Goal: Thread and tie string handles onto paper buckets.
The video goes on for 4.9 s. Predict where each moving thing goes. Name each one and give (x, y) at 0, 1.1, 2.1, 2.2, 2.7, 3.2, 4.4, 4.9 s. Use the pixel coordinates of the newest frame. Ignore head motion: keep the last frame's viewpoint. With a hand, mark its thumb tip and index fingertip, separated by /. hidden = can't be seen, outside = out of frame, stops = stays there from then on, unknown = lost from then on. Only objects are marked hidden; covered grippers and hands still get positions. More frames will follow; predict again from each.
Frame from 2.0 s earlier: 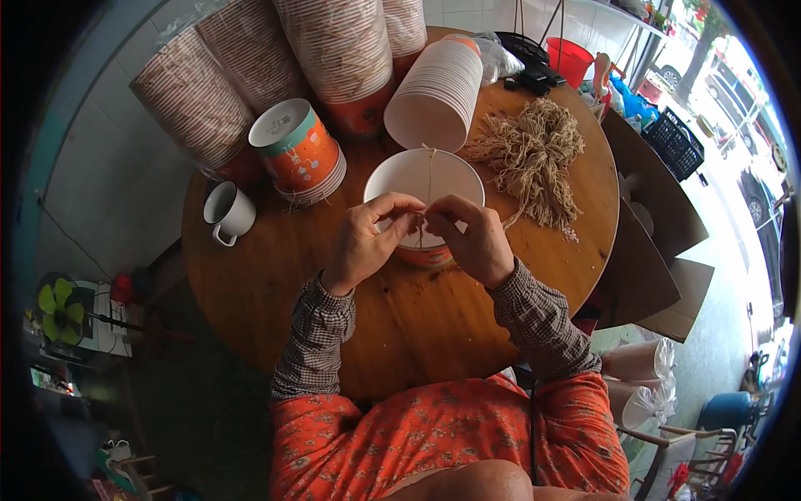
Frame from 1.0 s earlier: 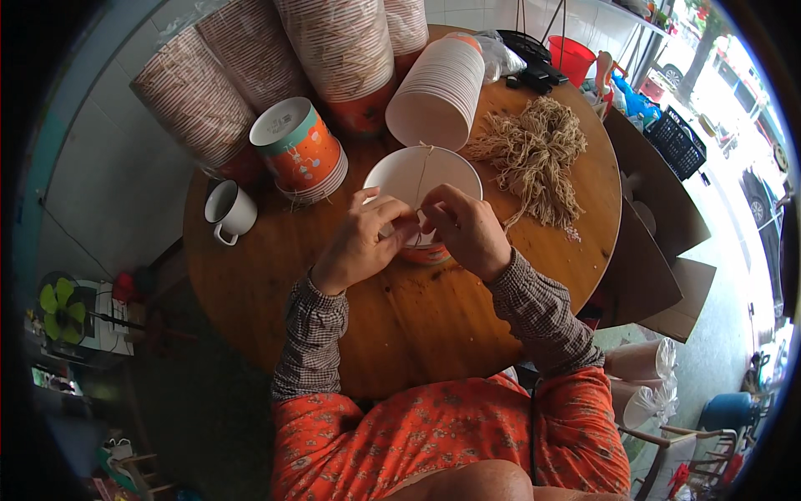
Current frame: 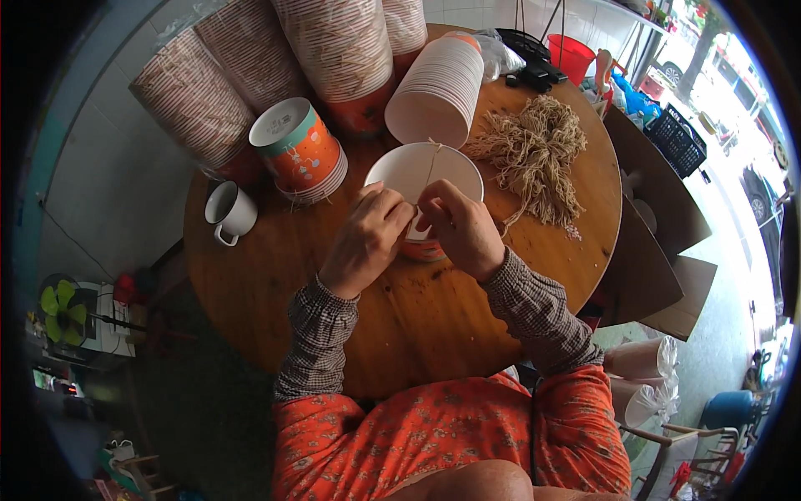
left hand: (402, 221)/(410, 212) (410, 213)/(414, 217) (419, 225)/(419, 223) (418, 222)/(419, 220) (421, 214)/(422, 209) (426, 219)/(426, 210) stops
right hand: (428, 204)/(427, 203) (425, 231)/(425, 221) (432, 218)/(430, 207) (435, 210)/(435, 199) (433, 225)/(435, 215) (440, 225)/(441, 210) (441, 231)/(444, 220) (442, 225)/(440, 213)

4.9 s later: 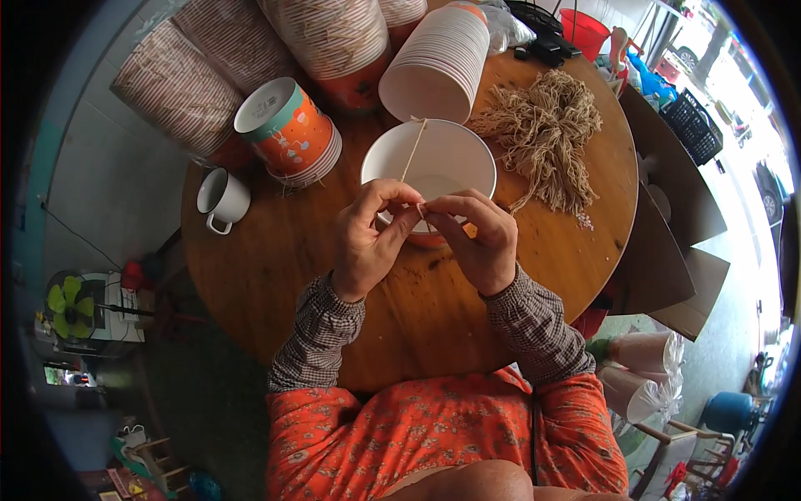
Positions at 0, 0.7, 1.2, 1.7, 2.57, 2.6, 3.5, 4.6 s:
orange paper bucket: (428, 173) (429, 176) (423, 179) (424, 180) (430, 192) (431, 192) (431, 183) (427, 174)
tan twine string: (403, 179) (399, 174) (397, 172) (416, 183) (421, 189) (421, 189) (425, 190) (410, 193)
left hand: (418, 208)/(413, 196) (417, 206)/(415, 199) (413, 206)/(411, 198) (405, 196)/(408, 190) (406, 206)/(412, 202) (407, 207)/(412, 202) (396, 192)/(404, 195) (397, 193)/(401, 193)
right hand: (435, 217)/(431, 203) (440, 203)/(440, 193) (430, 190)/(428, 181) (431, 189)/(429, 179) (433, 180)/(438, 174) (433, 180)/(438, 174) (442, 185)/(444, 178) (414, 206)/(419, 194)

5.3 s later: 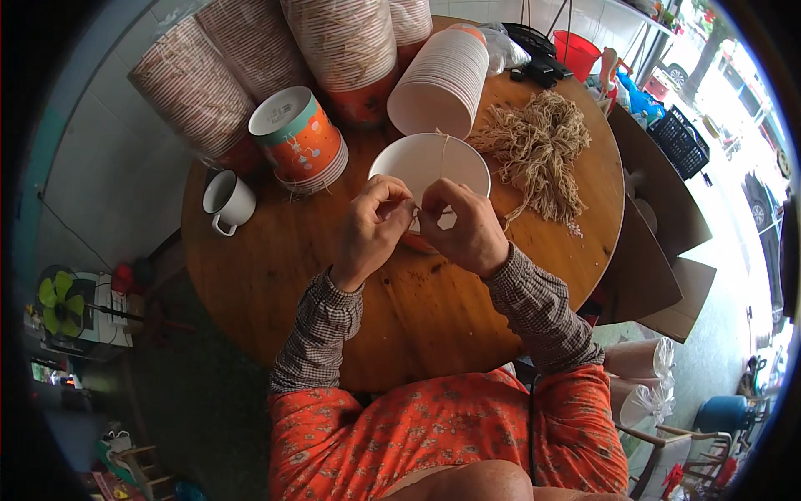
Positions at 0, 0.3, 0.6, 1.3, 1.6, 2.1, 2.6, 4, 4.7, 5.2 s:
orange paper bucket: (429, 183) (429, 182) (427, 184) (427, 188) (427, 190) (421, 183) (423, 184) (420, 186) (428, 174) (394, 189)
tan twine string: (419, 208) (421, 209) (431, 210) (429, 204) (433, 204) (446, 182) (437, 198) (444, 180) (463, 165) (430, 205)
left hand: (409, 204)/(409, 203) (411, 204)/(411, 203) (410, 204)/(411, 202) (407, 200)/(412, 203) (407, 198)/(413, 201) (428, 208)/(426, 200) (420, 200)/(419, 203) (416, 217)/(412, 216) (433, 229)/(435, 209) (399, 237)/(403, 228)
right hand: (427, 217)/(431, 207) (428, 221)/(431, 207) (429, 219)/(432, 205) (443, 215)/(444, 204) (447, 204)/(446, 196) (446, 201)/(444, 193) (446, 200)/(444, 192) (465, 170)/(470, 165) (494, 183)/(494, 179) (471, 163)/(474, 157)

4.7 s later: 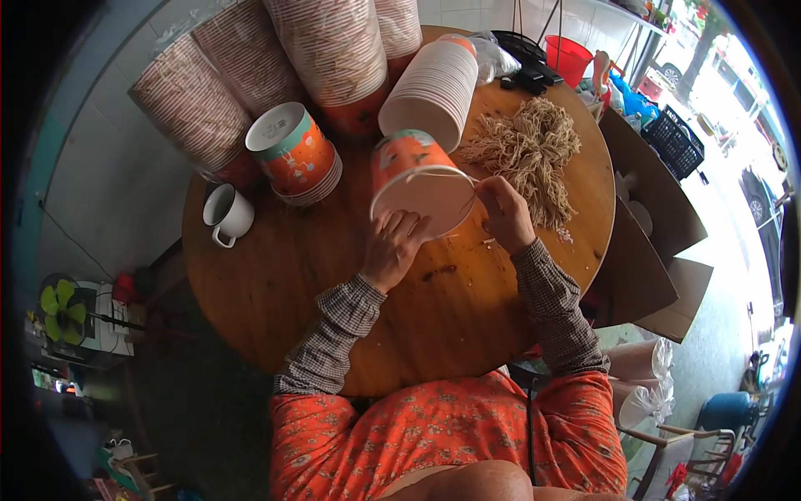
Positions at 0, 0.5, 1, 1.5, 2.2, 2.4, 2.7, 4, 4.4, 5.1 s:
orange paper bucket: (421, 185) (386, 201) (365, 186) (308, 130) (287, 142) (288, 145) (301, 144) (291, 145) stops
tan twine string: (453, 175) (421, 215) (391, 218) (346, 200) (298, 182) hidden hidden hidden hidden hidden
orange paper bucket: (419, 118) (419, 118) (419, 118) (419, 118) (419, 118) (419, 118) (419, 118) (407, 135) (376, 167) (384, 156)
left hand: (426, 238)/(427, 219) (392, 247)/(395, 238) (380, 221)/(378, 210) (262, 164)/(263, 162) (255, 144)/(229, 141) (274, 130)/(244, 125) (284, 139)/(256, 127) (379, 158)/(375, 142) (355, 208)/(329, 187) (379, 220)/(370, 192)
right hand: (484, 192)/(483, 189) (459, 174)/(462, 168) (417, 263)/(403, 247) (431, 226)/(427, 214) (445, 208)/(441, 202) (442, 208)/(439, 203) (446, 197)/(445, 190) (459, 148)/(461, 131) (497, 159)/(505, 161) (490, 163)/(491, 161)

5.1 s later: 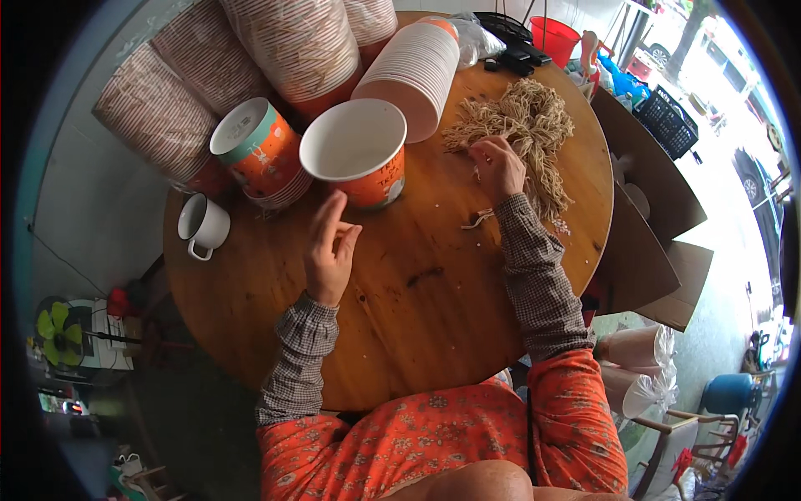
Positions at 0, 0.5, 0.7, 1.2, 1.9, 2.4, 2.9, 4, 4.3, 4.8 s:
tan twine string: hidden hidden hidden hidden hidden (468, 164) (439, 185) (436, 186) (434, 186) (451, 180)
left hand: (354, 223)/(342, 193) (373, 231)/(373, 223) (381, 236)/(385, 230) (380, 235)/(385, 230) (383, 237)/(388, 234) (380, 231)/(388, 232) (373, 233)/(388, 252) (365, 229)/(376, 233) (368, 232)/(372, 238) (380, 221)/(373, 213)
right hand: (475, 150)/(476, 148) (471, 159)/(471, 155) (468, 166)/(470, 163) (450, 175)/(452, 170) (476, 171)/(479, 169) (442, 184)/(442, 183) (387, 243)/(382, 234) (389, 233)/(391, 230) (386, 237)/(389, 231) (395, 218)/(399, 216)

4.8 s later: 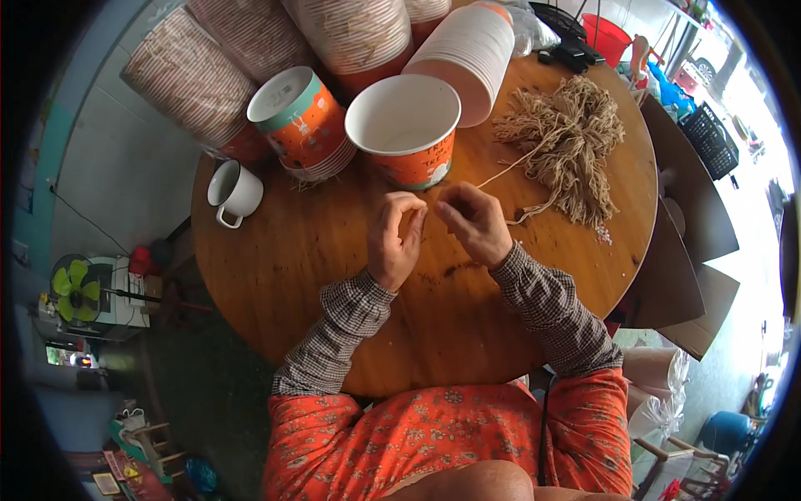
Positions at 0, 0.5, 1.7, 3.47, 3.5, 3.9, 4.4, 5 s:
orange paper bucket: (404, 130) (391, 127) (407, 176) (403, 207) (405, 206) (414, 203) (413, 201) (423, 201)
tan twine string: (501, 173) (498, 146) (512, 175) (448, 188) (451, 186) (468, 181) (462, 186) (475, 190)
left hand: (422, 207)/(416, 198) (451, 129)/(430, 123) (409, 229)/(406, 221) (438, 172)/(437, 171) (441, 173)/(440, 174) (452, 194)/(458, 203) (446, 183)/(455, 187) (461, 187)/(464, 191)
right hand: (439, 205)/(442, 203) (506, 145)/(502, 147) (456, 191)/(458, 190) (460, 207)/(456, 197) (462, 206)/(458, 195) (469, 192)/(470, 178) (471, 201)/(474, 190) (488, 186)/(491, 179)

